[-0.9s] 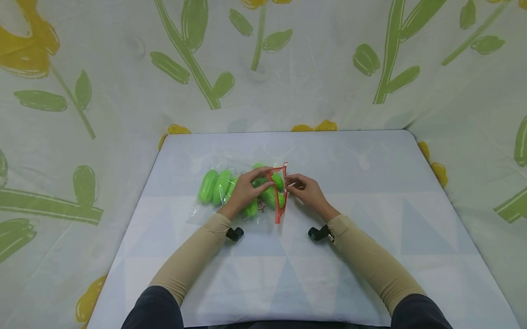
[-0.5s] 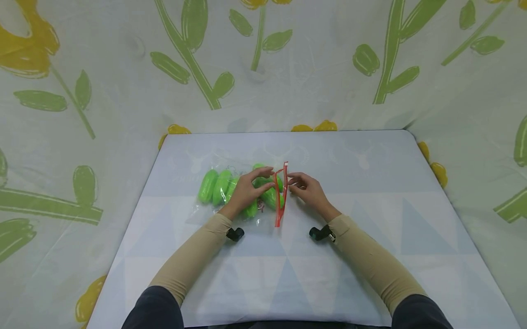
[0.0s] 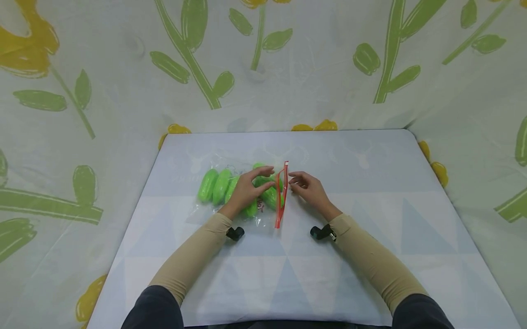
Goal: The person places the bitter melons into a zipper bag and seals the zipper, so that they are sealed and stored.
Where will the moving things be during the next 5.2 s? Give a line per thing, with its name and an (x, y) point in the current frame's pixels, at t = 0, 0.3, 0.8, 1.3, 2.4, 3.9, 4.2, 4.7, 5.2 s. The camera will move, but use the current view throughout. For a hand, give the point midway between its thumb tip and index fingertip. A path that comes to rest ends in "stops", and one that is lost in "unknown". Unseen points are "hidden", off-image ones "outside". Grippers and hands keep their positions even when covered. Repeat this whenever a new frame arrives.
left hand: (273, 176) (271, 172) (268, 164) (271, 159) (275, 161) (278, 163) (278, 162) (277, 160) (280, 157)
right hand: (288, 180) (288, 179) (289, 177) (290, 172) (291, 168) (287, 160) stops

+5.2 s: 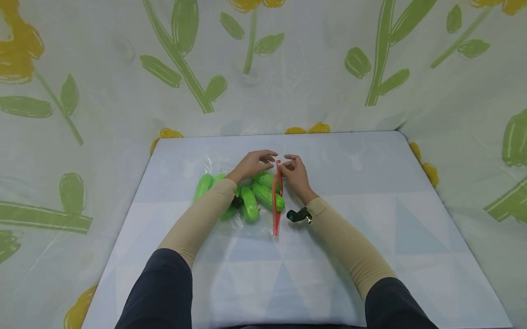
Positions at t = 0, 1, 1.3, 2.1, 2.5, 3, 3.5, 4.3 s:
right hand: (280, 160) (278, 159) (275, 162) (276, 162) (276, 162) (276, 163) (275, 166) (277, 174)

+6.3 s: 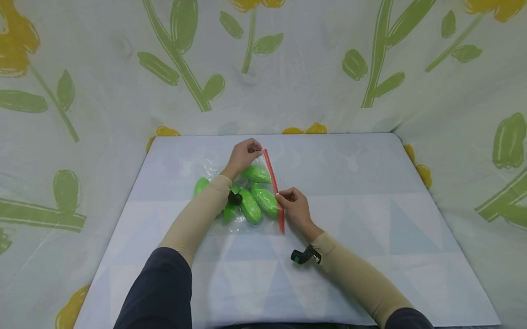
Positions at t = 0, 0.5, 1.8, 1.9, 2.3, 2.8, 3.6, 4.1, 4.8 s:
left hand: (260, 151) (263, 154) (263, 174) (262, 174) (260, 174) (260, 170) (255, 154) (253, 149) (246, 141)

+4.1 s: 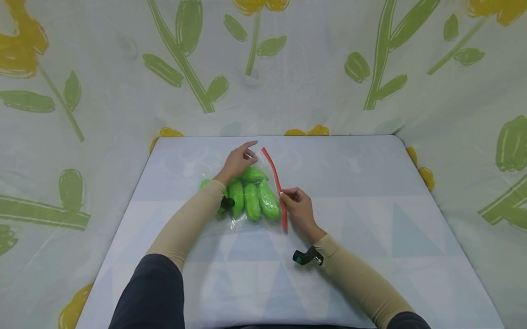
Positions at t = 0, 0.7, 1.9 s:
right hand: (280, 194) (281, 202) (285, 211)

